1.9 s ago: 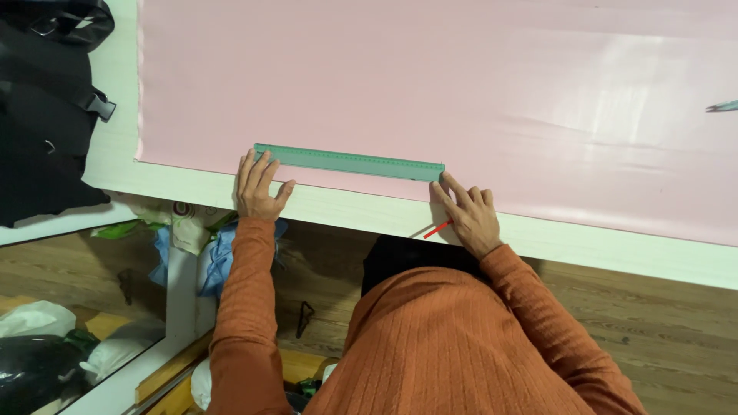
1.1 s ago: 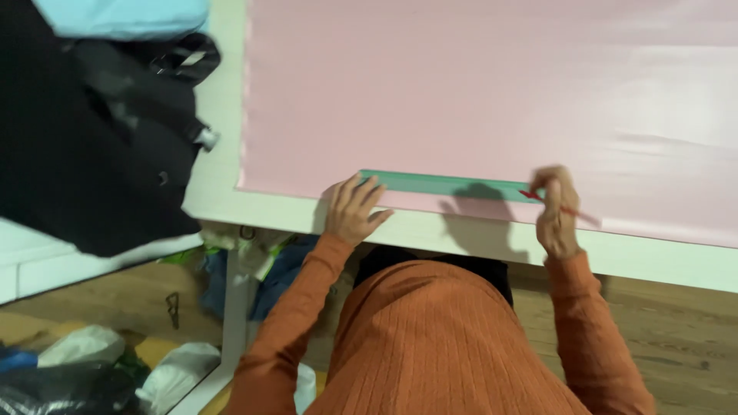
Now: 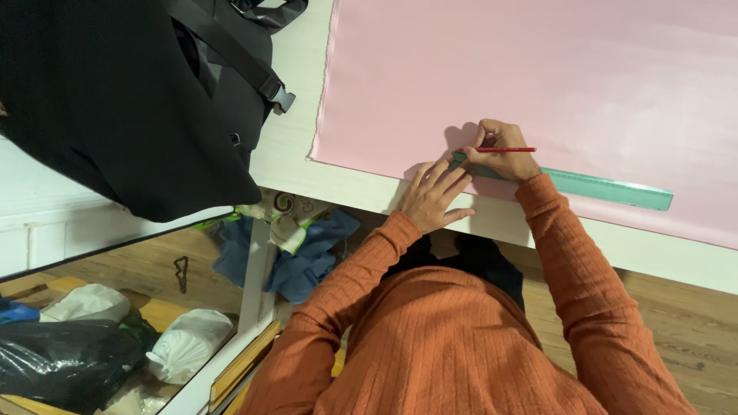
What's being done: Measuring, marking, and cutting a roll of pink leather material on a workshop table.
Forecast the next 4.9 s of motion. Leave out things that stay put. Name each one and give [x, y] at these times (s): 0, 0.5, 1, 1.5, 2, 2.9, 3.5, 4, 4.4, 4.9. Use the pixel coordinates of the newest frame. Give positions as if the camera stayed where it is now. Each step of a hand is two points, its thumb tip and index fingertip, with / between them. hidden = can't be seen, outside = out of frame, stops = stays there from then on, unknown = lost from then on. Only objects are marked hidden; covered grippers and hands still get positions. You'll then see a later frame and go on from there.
red pencil: [500, 150] [499, 150] [550, 127] [565, 127] [563, 126] [556, 127] [536, 133] [497, 150] stops
right hand: [467, 148]/[481, 149] [466, 148]/[481, 148] [517, 112]/[525, 110] [540, 107]/[546, 104] [538, 108]/[545, 103] [529, 113]/[536, 104] [507, 122]/[514, 119] [465, 149]/[480, 148] stops

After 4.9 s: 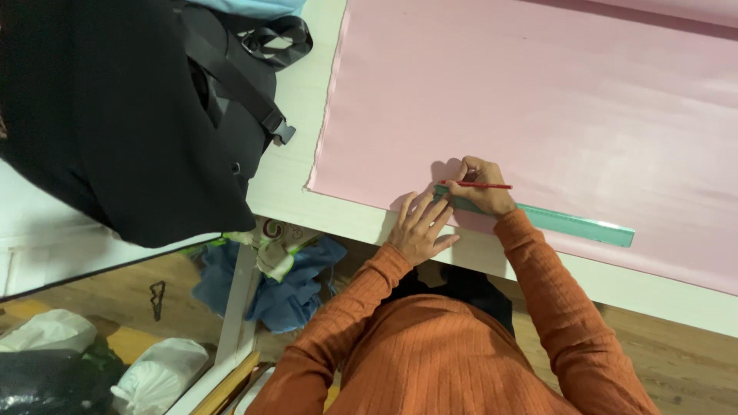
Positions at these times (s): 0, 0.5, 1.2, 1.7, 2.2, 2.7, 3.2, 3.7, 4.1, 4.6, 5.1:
green plastic ruler: [533, 216] [532, 220] [518, 226] [491, 213] stops
red pencil: [479, 186] [480, 189] [562, 277] [522, 284] [518, 276] [525, 271] [628, 253] [632, 262] [680, 276] [690, 270] [681, 263]
left hand: [458, 236]/[448, 207] [458, 239]/[450, 210] [470, 232]/[473, 209] [508, 263]/[503, 259] [493, 277]/[485, 269] [484, 300]/[478, 280] [473, 304]/[467, 278] [466, 301]/[462, 279] [470, 301]/[463, 279] [477, 298]/[467, 279] [478, 302]/[467, 282]
right hand: [449, 181]/[463, 182] [450, 185]/[464, 186] [551, 246]/[545, 225] [542, 290]/[542, 268] [535, 285]/[527, 273] [536, 279]/[527, 266] [638, 266]/[631, 254] [646, 278]/[634, 263] [684, 289]/[675, 286] [690, 287]/[676, 285] [692, 282]/[686, 285]

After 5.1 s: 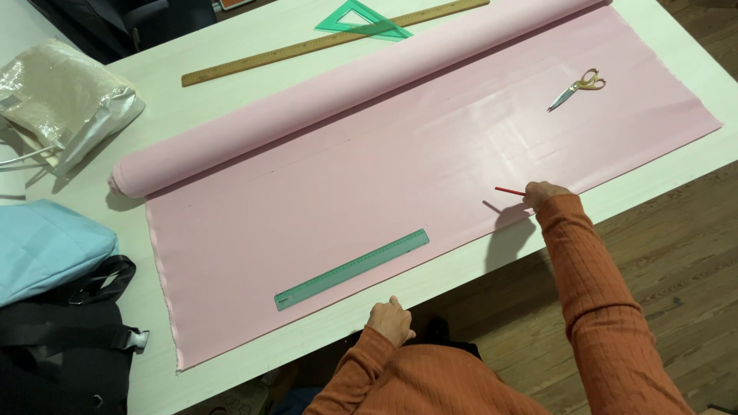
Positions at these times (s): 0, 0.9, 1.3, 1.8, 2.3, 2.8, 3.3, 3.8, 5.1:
red pencil: [512, 191] [565, 163] [668, 321] [650, 314] [620, 291] [615, 286] [576, 268] [575, 293] [589, 302]
left hand: [411, 338]/[389, 329] [411, 338]/[392, 327] [412, 336]/[392, 327] [413, 338]/[392, 329] [413, 337]/[392, 326] [414, 337]/[391, 326] [414, 336]/[392, 324] [414, 337]/[394, 323] [416, 322]/[417, 291]
right hand: [527, 198]/[531, 201] [558, 143]/[594, 107] [669, 320]/[709, 211] [680, 357]/[693, 211] [637, 308]/[688, 188] [631, 303]/[679, 185] [578, 259]/[569, 178] [566, 293]/[507, 222] [633, 279]/[535, 281]

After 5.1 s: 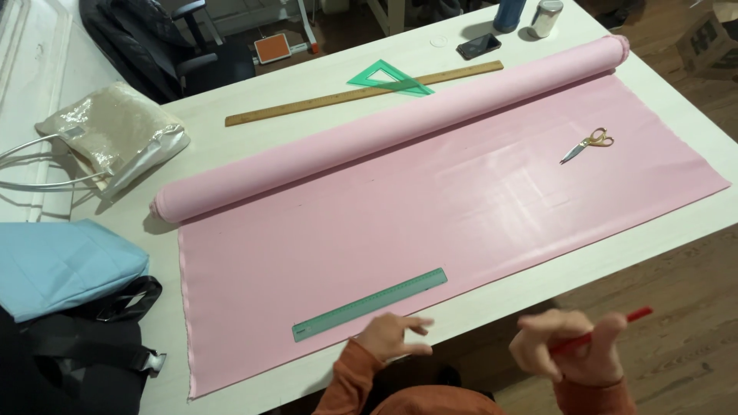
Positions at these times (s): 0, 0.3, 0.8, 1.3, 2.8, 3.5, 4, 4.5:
green plastic ruler: [370, 304] [370, 304] [370, 304] [370, 304] [370, 304] [370, 304] [390, 301] [413, 278]
red pencil: [600, 331] [656, 303] [641, 312] [634, 318] [664, 350] [610, 323] [531, 293] [584, 212]
left hand: [428, 355]/[428, 323] [349, 329]/[387, 296] [357, 346]/[402, 348] [372, 375]/[404, 389] [340, 369]/[385, 387] [312, 319]/[382, 303] [360, 338]/[354, 308] [380, 312]/[378, 293]
right hand: [642, 310]/[546, 309] [691, 287]/[636, 272] [673, 298]/[615, 336] [672, 304]/[616, 362] [708, 354]/[620, 398] [656, 297]/[587, 263] [510, 282]/[492, 282] [561, 216]/[558, 214]

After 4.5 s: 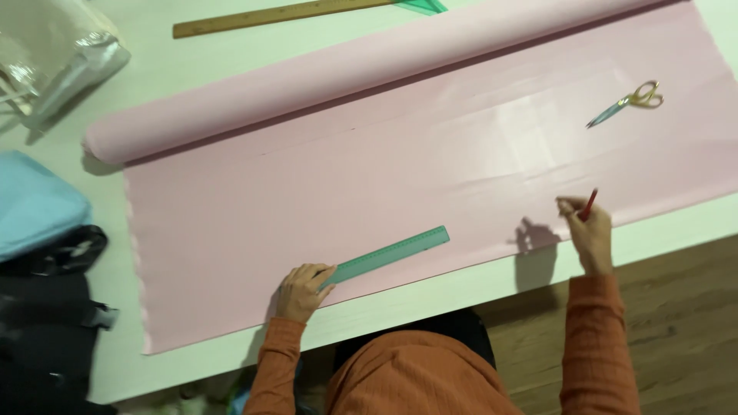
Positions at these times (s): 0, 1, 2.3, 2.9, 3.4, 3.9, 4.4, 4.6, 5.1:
green plastic ruler: [371, 261] [490, 225] [576, 114] [576, 107] stops
red pencil: [588, 205] [399, 153] [621, 110] [625, 108] [622, 108] [621, 104] [618, 104] [616, 102] [632, 98]
gold-handled scissors: [626, 103] [407, 156] [363, 175] stops
left hand: [332, 287]/[333, 267] [452, 256]/[455, 252] [550, 148]/[541, 132] [552, 148]/[538, 127] [551, 145]/[538, 124] stops
right hand: [559, 205]/[557, 200] [418, 159]/[413, 153] [629, 109]/[624, 100] [628, 107]/[629, 94] [626, 107]/[627, 94] [627, 104]/[627, 91] [628, 104]/[624, 91] [624, 102]/[621, 89] [638, 96]/[632, 91]

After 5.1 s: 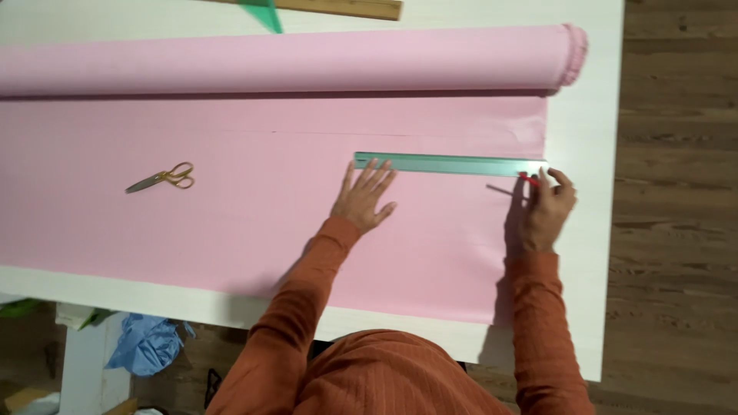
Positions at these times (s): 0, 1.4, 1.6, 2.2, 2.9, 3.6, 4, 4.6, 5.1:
red pencil: [533, 181] [395, 142] [395, 142] [420, 124] [427, 125] [422, 128] [394, 144] stops
left hand: [394, 203]/[393, 168] [400, 208]/[398, 176] [400, 207]/[397, 176] [403, 208]/[400, 172] [406, 212]/[398, 173] [406, 211]/[399, 171] [407, 214]/[399, 176] stops
right hand: [539, 183]/[540, 171] [368, 149]/[377, 147] [369, 149]/[378, 146] [393, 121]/[401, 123] [402, 118]/[411, 122] [394, 126]/[402, 126] [367, 150]/[377, 147] stops

